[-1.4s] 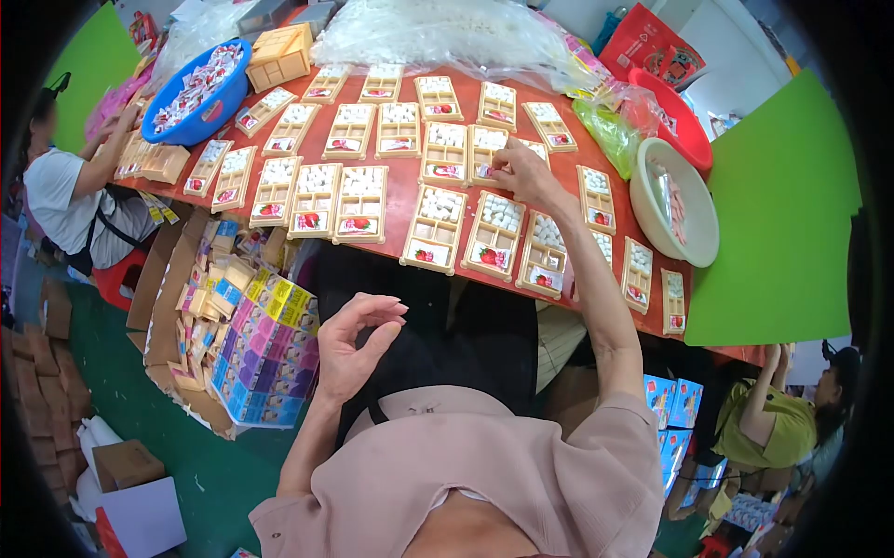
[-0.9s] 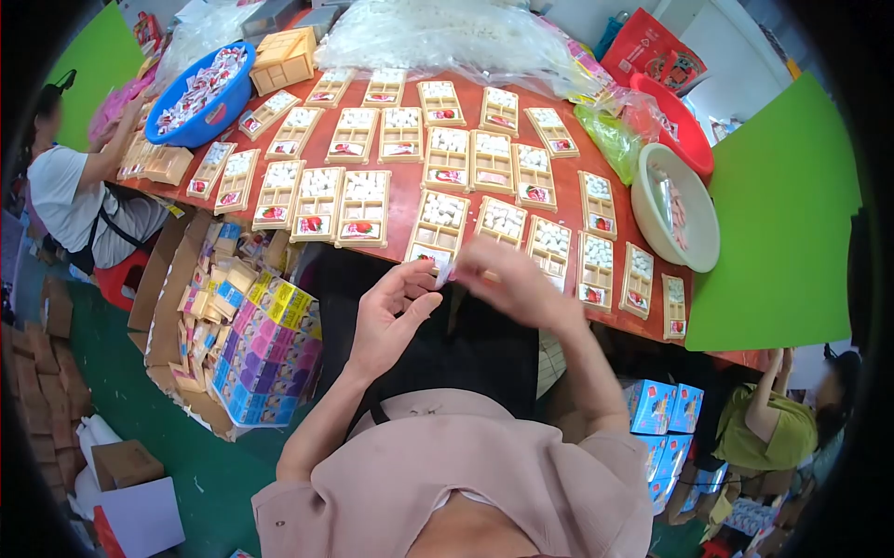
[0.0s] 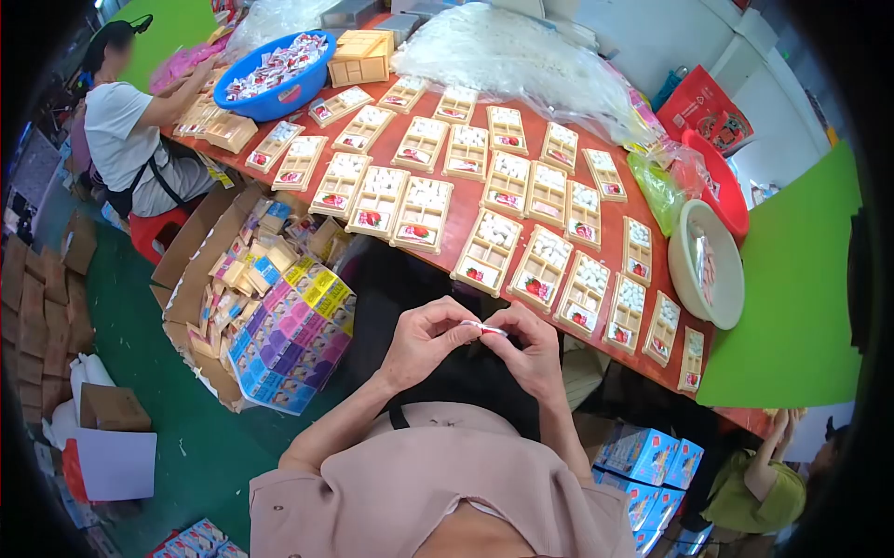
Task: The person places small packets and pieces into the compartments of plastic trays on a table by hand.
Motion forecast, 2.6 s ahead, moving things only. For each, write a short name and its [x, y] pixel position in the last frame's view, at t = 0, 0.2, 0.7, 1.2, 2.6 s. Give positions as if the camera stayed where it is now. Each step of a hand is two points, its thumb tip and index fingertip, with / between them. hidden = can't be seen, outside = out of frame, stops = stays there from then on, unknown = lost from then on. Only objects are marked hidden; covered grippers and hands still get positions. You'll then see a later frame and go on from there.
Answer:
small strawberry-print packet: [483, 328] [481, 325] [564, 212] [547, 208] [576, 217]
left hand: [474, 331]/[477, 326] [475, 330]/[477, 326] [463, 332]/[468, 317] [461, 331]/[468, 317] [540, 351]/[548, 339]
right hand: [485, 336]/[487, 327] [489, 333]/[492, 325] [572, 205]/[571, 205] [558, 204]/[559, 200] [701, 255]/[703, 240]

